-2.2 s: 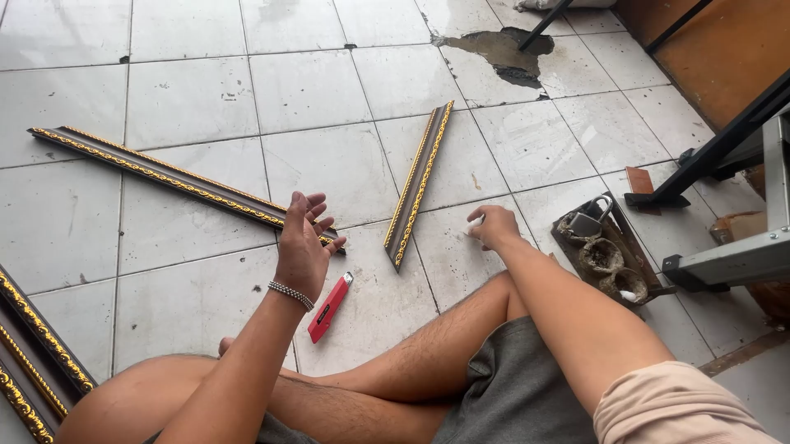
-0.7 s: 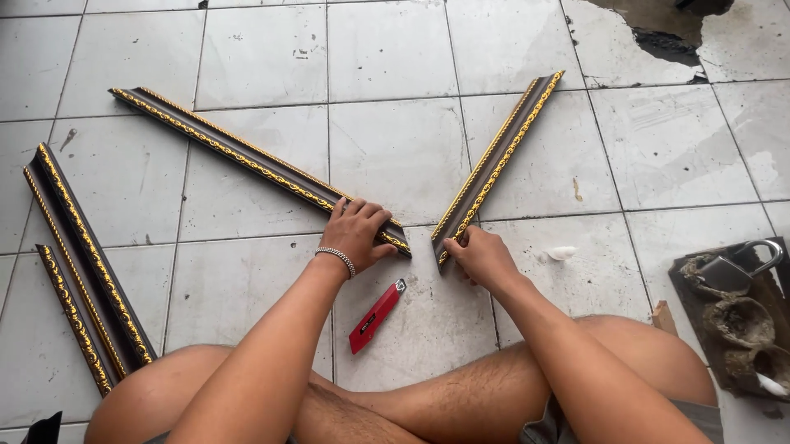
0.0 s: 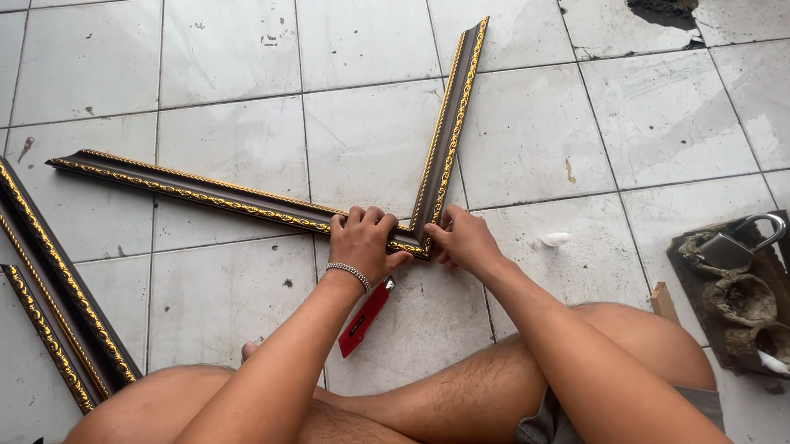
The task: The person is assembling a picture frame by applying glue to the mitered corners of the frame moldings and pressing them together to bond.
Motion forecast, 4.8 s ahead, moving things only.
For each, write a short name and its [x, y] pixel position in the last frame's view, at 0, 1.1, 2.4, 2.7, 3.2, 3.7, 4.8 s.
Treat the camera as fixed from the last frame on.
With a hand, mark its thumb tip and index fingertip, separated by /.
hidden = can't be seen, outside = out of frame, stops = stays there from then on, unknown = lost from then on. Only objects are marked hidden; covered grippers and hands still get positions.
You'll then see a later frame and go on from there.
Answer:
small white glue bottle: [555, 239] [555, 239] [555, 239] [555, 239] [555, 239] [555, 239] [543, 220]
left hand: [402, 255]/[391, 226] [402, 256]/[397, 227] [406, 256]/[404, 226] [409, 256]/[418, 219] [408, 252]/[432, 226] stops
right hand: [431, 227]/[441, 232] [426, 227]/[436, 244] [429, 229]/[434, 251] [427, 235]/[432, 257] [430, 244]/[436, 265] [568, 187]/[562, 186] [539, 224]/[534, 221]

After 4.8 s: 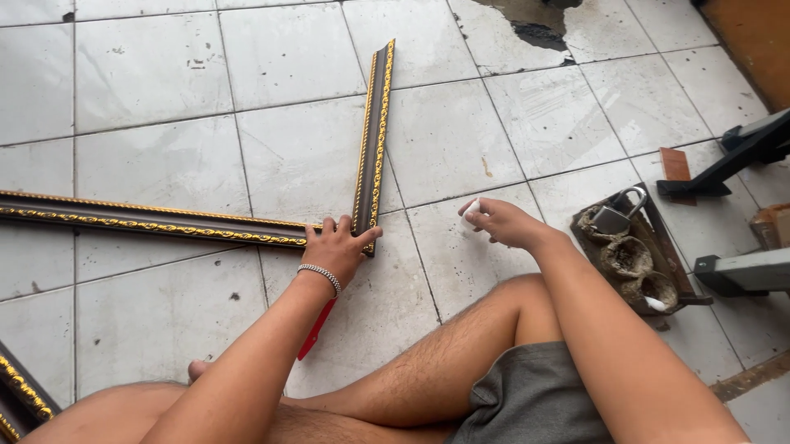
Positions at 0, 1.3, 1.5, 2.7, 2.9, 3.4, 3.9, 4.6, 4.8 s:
small white glue bottle: [473, 212] [391, 260] [390, 261] [385, 263] stops
right hand: [470, 216]/[465, 214] [390, 271]/[399, 266] [389, 272]/[399, 268] [383, 274]/[393, 282] stops

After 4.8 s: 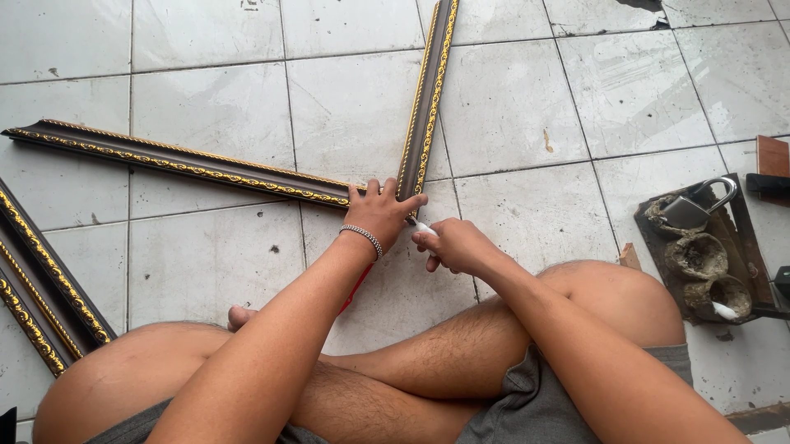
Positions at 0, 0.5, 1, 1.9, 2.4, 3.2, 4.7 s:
small white glue bottle: [423, 229] [424, 229] [424, 230] [427, 230] [483, 186] [475, 198] [475, 198]
left hand: [400, 221]/[419, 197] [401, 222]/[419, 197] [400, 222]/[419, 197] [401, 222]/[417, 200] [403, 223]/[419, 200] [403, 222]/[419, 199] [410, 222]/[414, 221]
right hand: [420, 237]/[425, 255] [422, 238]/[426, 255] [422, 237]/[426, 254] [424, 238]/[427, 251] [477, 198]/[476, 184] [495, 204]/[511, 179] [439, 238]/[449, 254]

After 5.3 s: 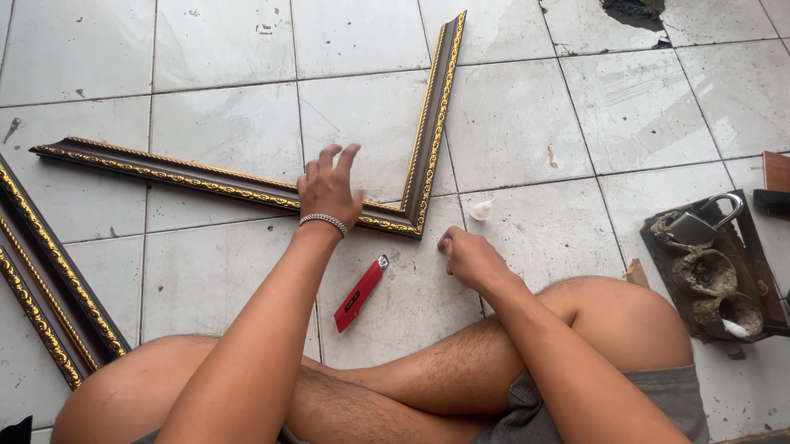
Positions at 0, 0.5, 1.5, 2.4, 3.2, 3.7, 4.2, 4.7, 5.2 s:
long black and gold frame molding: [227, 185] [217, 189] [219, 204] [218, 208] [215, 211] [217, 206] [217, 204] [214, 199] [214, 197]
short black and gold frame molding: [434, 121] [431, 124] [436, 147] [434, 146] [433, 148] [433, 145] stops
left hand: [357, 191]/[356, 148] [383, 240]/[373, 210] [312, 203]/[296, 232] [352, 235]/[327, 242] [353, 242]/[322, 240] [354, 235]/[323, 237] [381, 240]/[361, 236] [381, 238]/[358, 232] [381, 233]/[357, 230]
right hand: [449, 243]/[445, 249] [439, 231]/[436, 229] [416, 210]/[411, 225] [411, 209]/[413, 224] [418, 209]/[415, 220] [418, 209]/[413, 214] [419, 203]/[413, 218] [508, 191]/[510, 193] [471, 221]/[477, 206]

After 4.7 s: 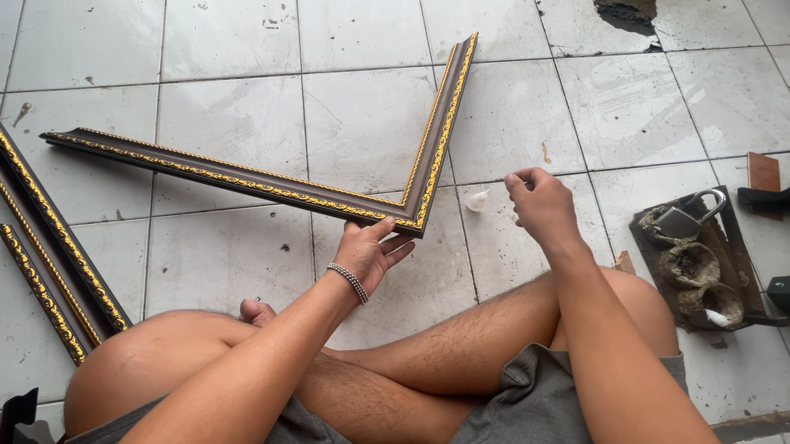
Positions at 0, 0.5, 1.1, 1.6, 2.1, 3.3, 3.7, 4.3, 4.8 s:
small white glue bottle: [476, 201] [483, 199] [454, 252] [447, 254] [448, 253] [445, 251] [444, 251] [444, 251] [483, 207]
right hand: [513, 179]/[515, 181] [476, 209]/[482, 196] [446, 261]/[454, 259] [438, 262]/[449, 262] [437, 259]/[446, 261] [438, 255]/[446, 259] [438, 255]/[445, 259] [438, 253]/[445, 258] [483, 208]/[484, 211]

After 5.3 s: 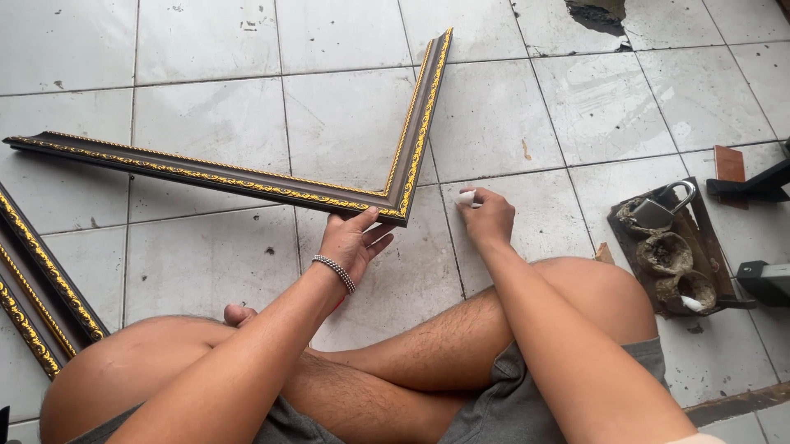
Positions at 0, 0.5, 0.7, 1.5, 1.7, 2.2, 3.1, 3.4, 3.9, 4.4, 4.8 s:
long black and gold frame molding: [207, 175] [206, 172] [207, 172] [206, 177] [204, 178] [219, 183] [252, 146] [248, 148] [247, 145] [288, 94] [322, 82]
short black and gold frame molding: [420, 121] [418, 119] [419, 120] [416, 121] [415, 120] [423, 125] [460, 147] [458, 150] [461, 142] [557, 126] [577, 221]
left hand: [373, 210]/[351, 209] [373, 209]/[350, 209] [373, 210]/[350, 210] [372, 209]/[350, 209] [370, 209]/[349, 208] [371, 207]/[359, 213] [371, 203]/[359, 211] [365, 204]/[354, 215] [365, 206]/[352, 217] [370, 183]/[351, 179] [375, 182]/[354, 151]
right hand: [462, 209]/[466, 193] [453, 208]/[460, 198] [415, 246]/[416, 210] [411, 232]/[411, 233] [438, 228]/[437, 246] [415, 190]/[409, 204] [414, 198]/[412, 208] [411, 202]/[409, 210] [411, 203]/[408, 208] [408, 218]/[409, 196] [402, 230]/[411, 219]

